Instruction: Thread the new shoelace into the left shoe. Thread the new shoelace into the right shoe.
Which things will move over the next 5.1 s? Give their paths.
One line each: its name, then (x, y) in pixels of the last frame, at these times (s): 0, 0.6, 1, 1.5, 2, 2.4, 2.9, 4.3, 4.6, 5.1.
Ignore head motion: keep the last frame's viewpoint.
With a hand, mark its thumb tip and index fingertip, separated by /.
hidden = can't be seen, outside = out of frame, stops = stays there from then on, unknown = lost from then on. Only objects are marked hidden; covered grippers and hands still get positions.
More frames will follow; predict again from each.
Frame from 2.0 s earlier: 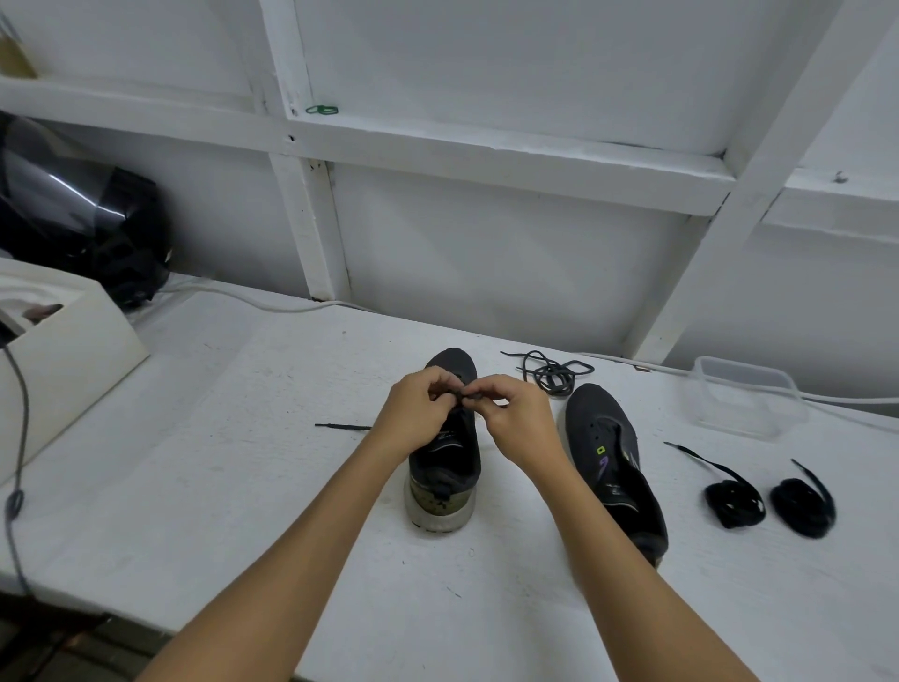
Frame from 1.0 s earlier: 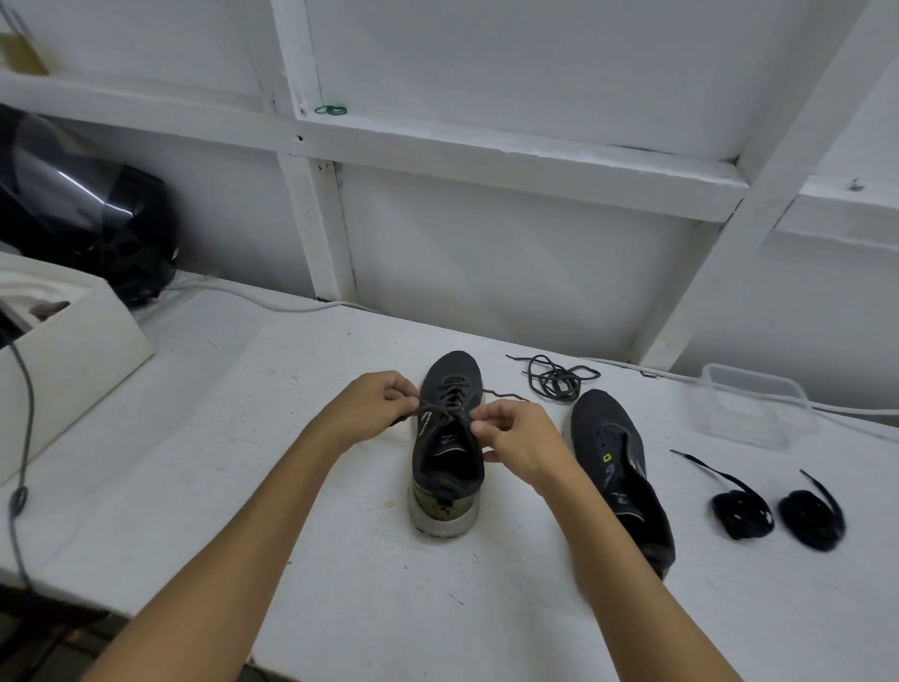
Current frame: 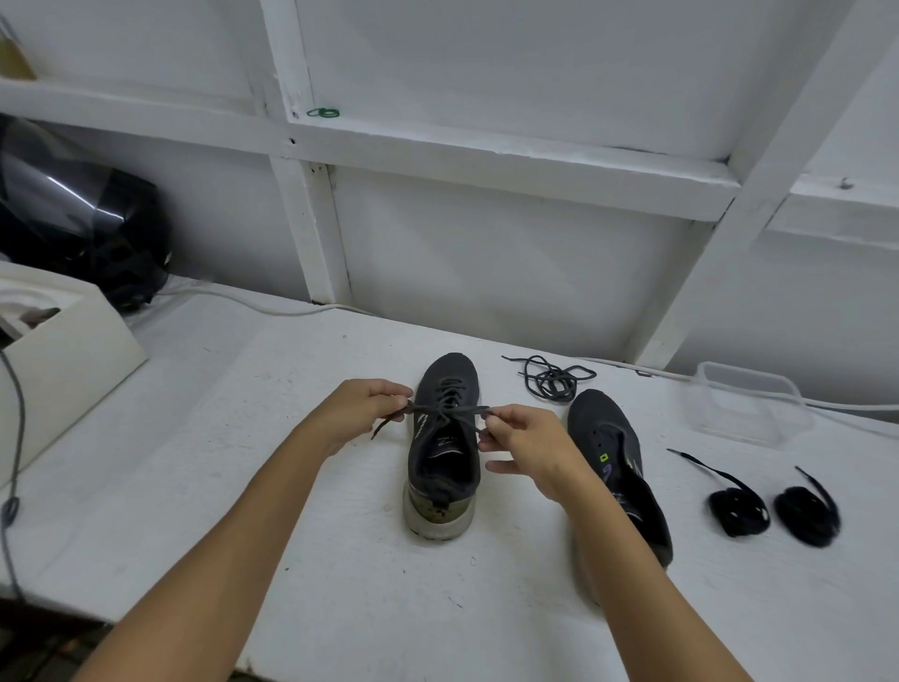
dark grey sneaker: (444, 446) (444, 446) (444, 446) (445, 447) (413, 453) (413, 438) stops
dark grey sneaker: (621, 481) (621, 481) (621, 481) (621, 481) (621, 481) (621, 481) (619, 501) (569, 497) stops
dark grey shoelace: (445, 411) (446, 413) (447, 420) (450, 412) (423, 421) (430, 419) stops
dark grey shoelace: (553, 380) (553, 380) (553, 380) (553, 380) (553, 380) (553, 380) (553, 380) (549, 375) (551, 377) (577, 367)
left hand: (400, 400)/(409, 397) (387, 394)/(394, 400) (383, 399)/(391, 404) (426, 409)/(422, 402) (391, 424)/(407, 416) (455, 395)/(464, 389) (608, 458)/(578, 446) (520, 371)/(522, 368) (515, 371)/(521, 371) (573, 371)/(573, 374)
right hand: (491, 420)/(479, 423) (513, 432)/(500, 450) (524, 442)/(508, 456) (482, 424)/(473, 425) (440, 438)/(434, 429) (530, 416)/(526, 404) (650, 469)/(646, 455) (574, 378)/(565, 379) (572, 377)/(564, 380) (589, 356)/(578, 360)

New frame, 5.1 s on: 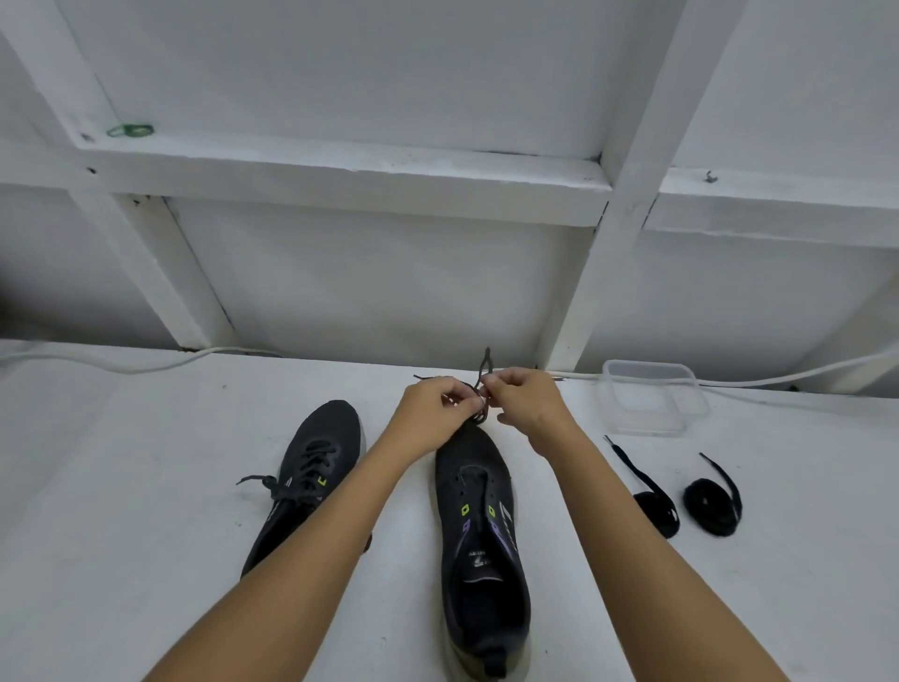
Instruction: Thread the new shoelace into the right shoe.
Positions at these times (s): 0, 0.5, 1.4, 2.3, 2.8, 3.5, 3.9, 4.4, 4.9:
dark grey shoelace: (479, 392) (504, 403) (483, 402) (522, 391) (512, 403) (519, 396) (513, 408) (512, 414) (522, 413)
left hand: (475, 399)/(475, 402) (510, 371)/(522, 377) (487, 370)/(483, 390) (468, 383)/(458, 409) (468, 387)/(465, 411) (481, 399)/(473, 422) (447, 399)/(444, 423) (434, 407)/(429, 431) (422, 413)/(429, 431)
right hand: (489, 379)/(479, 386) (534, 390)/(520, 395) (514, 375)/(487, 354) (544, 390)/(533, 397) (526, 395)/(517, 402) (498, 411)/(481, 417) (511, 437)/(498, 394) (531, 422)/(526, 397) (553, 400)/(542, 403)

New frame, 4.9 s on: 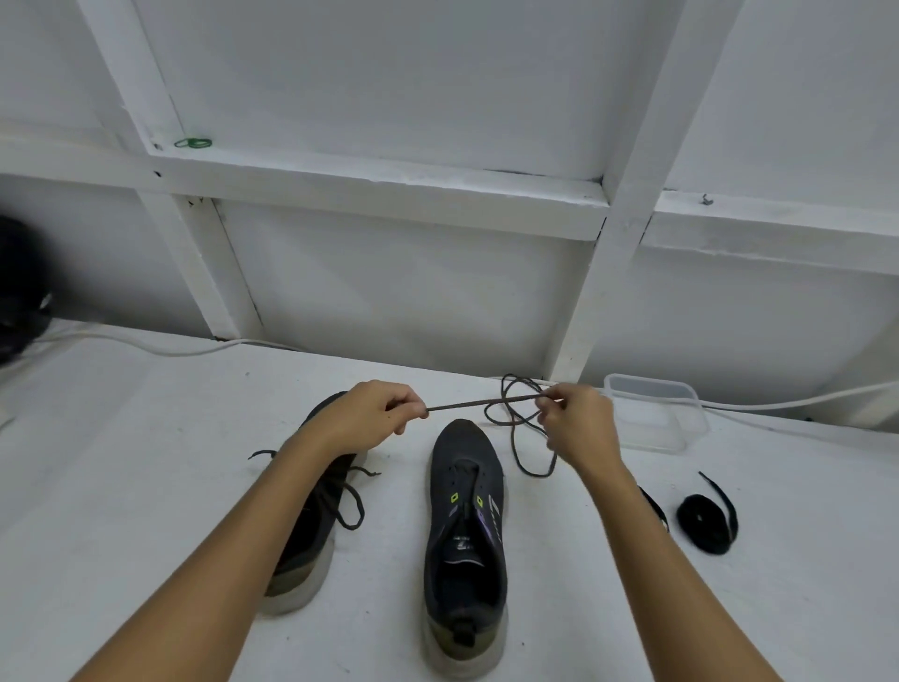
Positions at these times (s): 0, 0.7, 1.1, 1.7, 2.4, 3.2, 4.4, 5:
left hand: (421, 403)/(426, 419) (416, 415)/(424, 436) (435, 464)/(437, 451) (435, 462)/(440, 456) (439, 468)/(442, 462) (472, 466)/(475, 458) (473, 475)/(478, 466) (476, 476)/(482, 469)
right hand: (548, 402)/(537, 405) (498, 447)/(481, 446) (467, 471)/(458, 476) (457, 473)/(456, 462) (458, 469)/(453, 462) (501, 450)/(485, 451) (500, 471)/(500, 463) (494, 472)/(484, 463)

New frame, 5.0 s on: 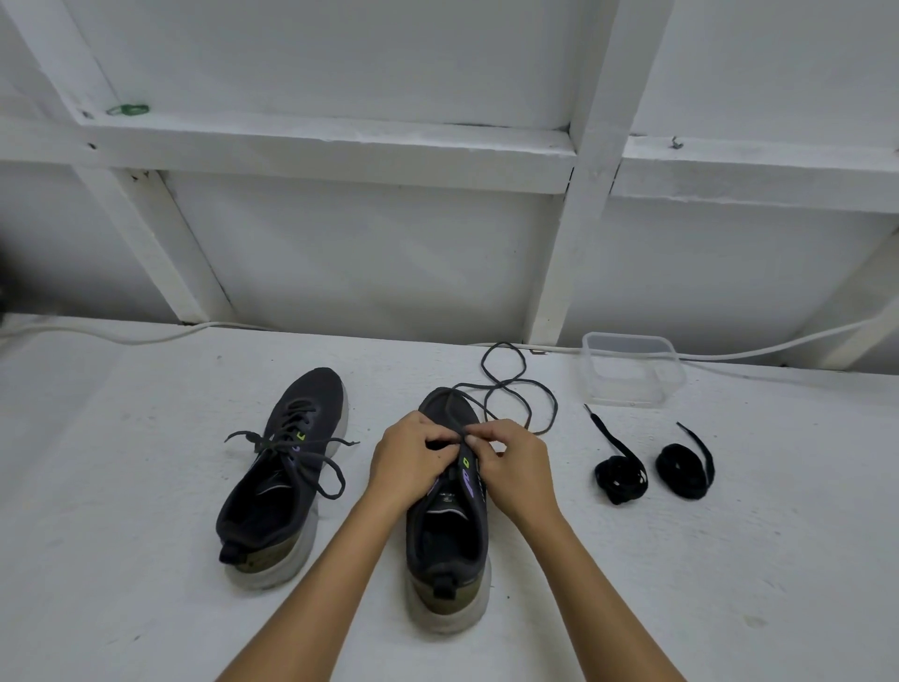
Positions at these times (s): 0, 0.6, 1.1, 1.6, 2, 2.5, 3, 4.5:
dark grey shoelace: (501, 388) (502, 390) (503, 387) (503, 387) (502, 387) (503, 387) (472, 382) (495, 425)
left hand: (455, 442)/(462, 435) (440, 437)/(443, 438) (439, 425)/(438, 416) (448, 404)/(453, 397) (447, 404)/(454, 392) (473, 445)/(428, 442) (461, 448)/(428, 436) (458, 448)/(419, 414)
right hand: (473, 437)/(463, 429) (461, 453)/(449, 443) (449, 428)/(444, 422) (450, 418)/(440, 414) (448, 418)/(436, 411) (449, 410)/(445, 412) (494, 266)/(480, 274) (462, 386)/(470, 386)

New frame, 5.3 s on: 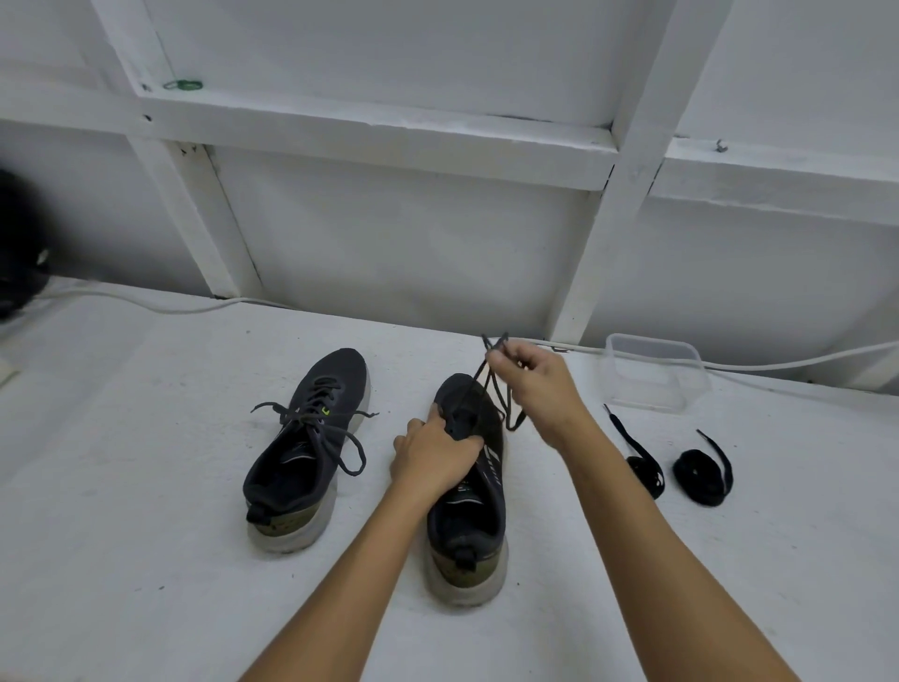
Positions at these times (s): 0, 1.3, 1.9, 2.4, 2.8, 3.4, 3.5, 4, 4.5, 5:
dark grey sneaker: (466, 489) (466, 488) (466, 490) (467, 489) (466, 488) (466, 488) (466, 488) (453, 478) (445, 478) (461, 451)
dark grey shoelace: (496, 381) (500, 386) (498, 389) (516, 380) (510, 378) (505, 394) (505, 394) (469, 394) (433, 405) (435, 365)
left hand: (478, 435)/(440, 402) (478, 436)/(434, 398) (473, 413)/(460, 391) (452, 404)/(470, 398) (457, 403)/(462, 401) (452, 420)/(437, 421) (454, 404)/(440, 407) (417, 347)/(417, 342) (380, 295)/(339, 299) (399, 259)/(369, 279)
right hand: (489, 358)/(502, 375) (465, 402)/(475, 417) (496, 386)/(504, 367) (474, 412)/(454, 396) (496, 389)/(488, 394) (485, 427)/(477, 420) (482, 426)/(481, 423) (523, 365)/(529, 367) (530, 405)/(551, 415) (500, 432)/(502, 436)

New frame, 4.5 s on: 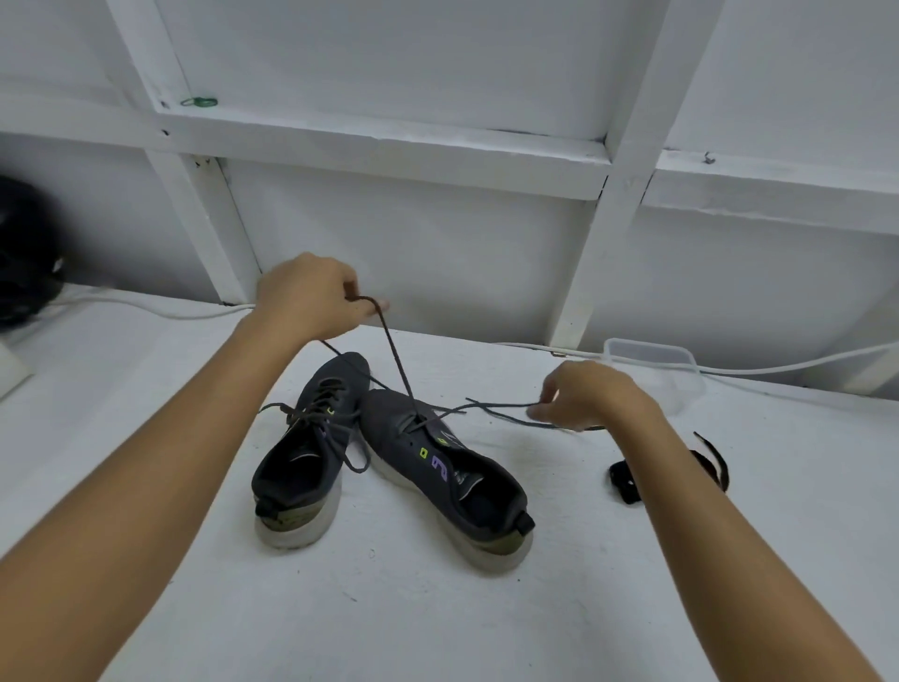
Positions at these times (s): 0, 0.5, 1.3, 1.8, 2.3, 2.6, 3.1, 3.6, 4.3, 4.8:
dark grey sneaker: (447, 475) (463, 450) (496, 437) (496, 437) (496, 437) (496, 437) (495, 432) (475, 439) stops
dark grey shoelace: (435, 405) (438, 366) (476, 353) (486, 346) (491, 369) (509, 361) (501, 351) (490, 360) (487, 372) (492, 377)
left hand: (385, 299)/(346, 303) (403, 264)/(374, 284) (466, 332)/(459, 353) (463, 343)/(461, 366) (467, 348)/(470, 373) (440, 367)/(454, 383) (461, 383)/(469, 374) (452, 393)/(451, 385) (457, 396)/(459, 393) (471, 406)/(465, 387)
right hand: (529, 405)/(550, 416) (500, 431)/(502, 436) (470, 352)/(464, 354) (485, 346)/(480, 349) (490, 358)/(488, 365) (535, 339)/(533, 348) (499, 393)/(491, 400) (471, 405)/(467, 411) (473, 396)/(466, 394) (490, 394)/(482, 405)

